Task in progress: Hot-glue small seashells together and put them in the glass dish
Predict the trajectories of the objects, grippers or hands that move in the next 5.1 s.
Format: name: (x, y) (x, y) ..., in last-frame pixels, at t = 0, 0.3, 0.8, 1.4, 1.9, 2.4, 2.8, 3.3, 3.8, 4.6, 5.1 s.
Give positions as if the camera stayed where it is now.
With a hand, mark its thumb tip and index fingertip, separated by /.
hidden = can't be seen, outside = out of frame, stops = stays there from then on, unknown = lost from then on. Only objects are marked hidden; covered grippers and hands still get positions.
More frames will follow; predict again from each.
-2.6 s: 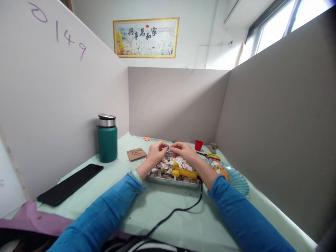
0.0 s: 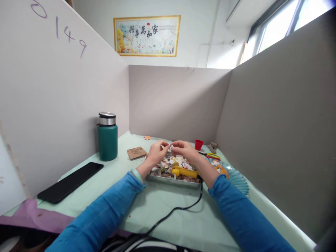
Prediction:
yellow hot glue gun: (182, 172) (182, 172) (182, 172) (182, 172) (182, 172) (182, 172) (182, 172) (182, 172) (182, 172) (186, 144) (183, 145)
right hand: (171, 149)/(171, 146) (172, 147)/(172, 143) (170, 147)/(170, 144) (173, 144)/(172, 142) (174, 145)/(173, 146) (174, 146)/(173, 147) (173, 147)/(174, 147) (173, 148)/(173, 148) (174, 145)/(174, 147) (184, 148)/(184, 148) (180, 152)/(179, 152)

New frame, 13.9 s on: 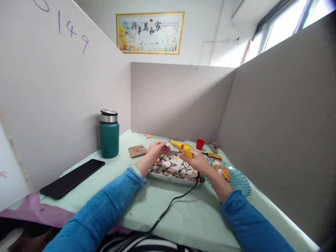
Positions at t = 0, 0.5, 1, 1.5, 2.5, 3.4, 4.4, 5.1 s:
yellow hot glue gun: (183, 148) (183, 148) (183, 148) (183, 148) (184, 147) (183, 147) (183, 157) (184, 170)
small white seashell piece: (168, 144) (167, 144) (168, 144) (168, 144) (168, 144) (168, 144) (165, 141) (179, 152)
left hand: (168, 141)/(168, 144) (167, 141)/(167, 144) (167, 141)/(167, 144) (168, 141)/(167, 144) (168, 141)/(167, 143) (168, 141)/(167, 143) (165, 139)/(164, 142) (179, 154)/(179, 155)
right hand: (181, 155)/(180, 153) (181, 155)/(180, 154) (181, 155)/(180, 153) (181, 155)/(180, 154) (181, 155)/(180, 153) (181, 155)/(180, 153) (183, 163)/(186, 163) (184, 150)/(185, 156)

